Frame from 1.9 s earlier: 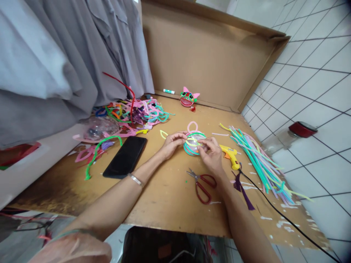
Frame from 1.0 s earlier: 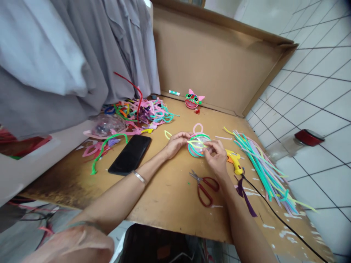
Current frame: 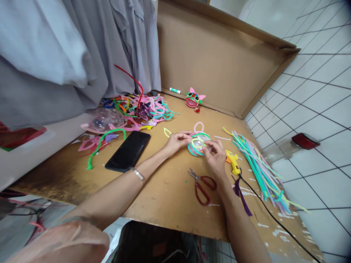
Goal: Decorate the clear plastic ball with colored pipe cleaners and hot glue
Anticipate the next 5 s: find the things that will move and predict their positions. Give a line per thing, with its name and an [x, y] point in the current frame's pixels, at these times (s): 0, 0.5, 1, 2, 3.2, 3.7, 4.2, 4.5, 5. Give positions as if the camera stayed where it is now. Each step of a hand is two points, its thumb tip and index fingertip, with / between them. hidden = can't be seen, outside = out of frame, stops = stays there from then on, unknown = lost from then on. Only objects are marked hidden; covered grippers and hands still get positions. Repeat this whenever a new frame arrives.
yellow pipe cleaner loop: [197, 142] [197, 142] [199, 141] [202, 148] [199, 145] [203, 144] [204, 141] [203, 140] [199, 142]
left hand: [193, 142]/[191, 140] [193, 140]/[191, 140] [193, 139]/[191, 140] [200, 147]/[198, 148] [196, 142]/[192, 146] [198, 144]/[195, 142] [199, 144]/[195, 144] [198, 143]/[195, 142] [195, 138]/[193, 138]
right hand: [204, 147]/[203, 144] [204, 147]/[204, 143] [206, 145]/[205, 146] [205, 147]/[206, 152] [203, 148]/[203, 152] [208, 145]/[208, 149] [208, 144]/[208, 149] [208, 144]/[212, 136] [204, 147]/[203, 141]

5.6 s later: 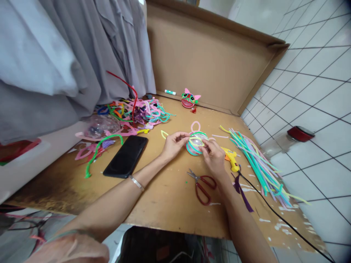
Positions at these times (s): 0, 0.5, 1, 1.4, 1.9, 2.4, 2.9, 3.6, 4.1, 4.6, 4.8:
left hand: [191, 139]/[190, 138] [187, 135]/[190, 133] [189, 137]/[191, 134] [191, 139]/[191, 135] [191, 140]/[190, 135] [191, 140]/[190, 135] [191, 141]/[188, 136] [193, 144]/[189, 147] [191, 143]/[190, 148] [195, 144]/[186, 149] [196, 145]/[185, 149]
right hand: [201, 146]/[199, 143] [202, 145]/[200, 143] [201, 147]/[199, 143] [200, 147]/[198, 144] [200, 148]/[198, 141] [200, 148]/[198, 144] [200, 148]/[199, 144] [201, 148]/[198, 145] [201, 149]/[198, 145] [199, 150]/[194, 147] [199, 150]/[194, 148]

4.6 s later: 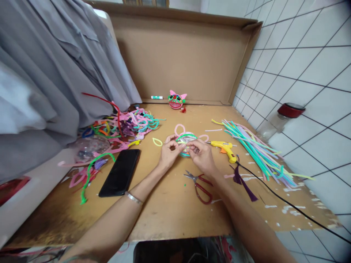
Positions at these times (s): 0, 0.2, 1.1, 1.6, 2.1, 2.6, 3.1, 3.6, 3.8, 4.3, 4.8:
left hand: [185, 145]/[178, 152] [187, 146]/[177, 151] [188, 146]/[177, 136] [187, 145]/[181, 136] [187, 144]/[178, 137] [189, 145]/[179, 138] [187, 144]/[182, 136] [184, 141]/[183, 134] stops
right hand: [190, 150]/[185, 148] [190, 150]/[185, 149] [190, 149]/[186, 147] [190, 150]/[189, 144] [195, 146]/[194, 143] [191, 147]/[193, 146] [191, 146]/[191, 146] [191, 147]/[187, 144] stops

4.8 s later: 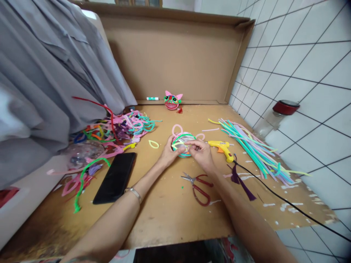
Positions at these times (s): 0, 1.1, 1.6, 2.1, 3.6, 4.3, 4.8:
clear plastic ball wrapped with pipe cleaners: [184, 145] [184, 144] [182, 142] [174, 138] [179, 141] stops
yellow pipe cleaner loop: [179, 144] [180, 144] [177, 141] [168, 137] [174, 140] stops
yellow hot glue gun: [223, 148] [223, 148] [213, 143] [217, 143] [203, 133] stops
left hand: [185, 148]/[179, 134] [183, 142]/[178, 133] [179, 139]/[175, 131] [171, 135]/[167, 129] [175, 138]/[172, 131] stops
right hand: [190, 149]/[183, 145] [189, 147]/[188, 142] [211, 139]/[215, 136] [216, 147]/[223, 147] [203, 138]/[207, 137] stops

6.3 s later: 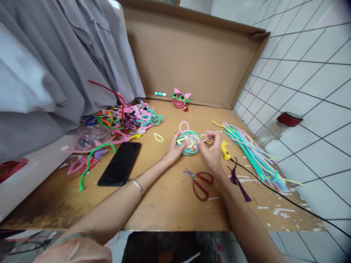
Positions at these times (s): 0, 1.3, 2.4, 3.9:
right hand: [200, 140]/[207, 135] [194, 145]/[201, 138] [195, 146]/[193, 144] [195, 146]/[195, 145]

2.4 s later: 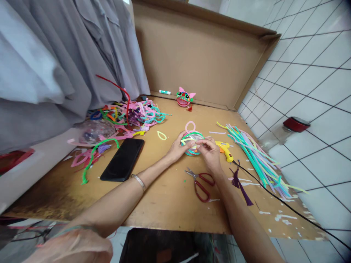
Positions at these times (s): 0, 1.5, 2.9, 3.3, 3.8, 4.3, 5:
left hand: [193, 142]/[189, 131] [186, 141]/[188, 131] stops
right hand: [198, 146]/[196, 144] [199, 146]/[198, 145] [198, 145]/[206, 143] stops

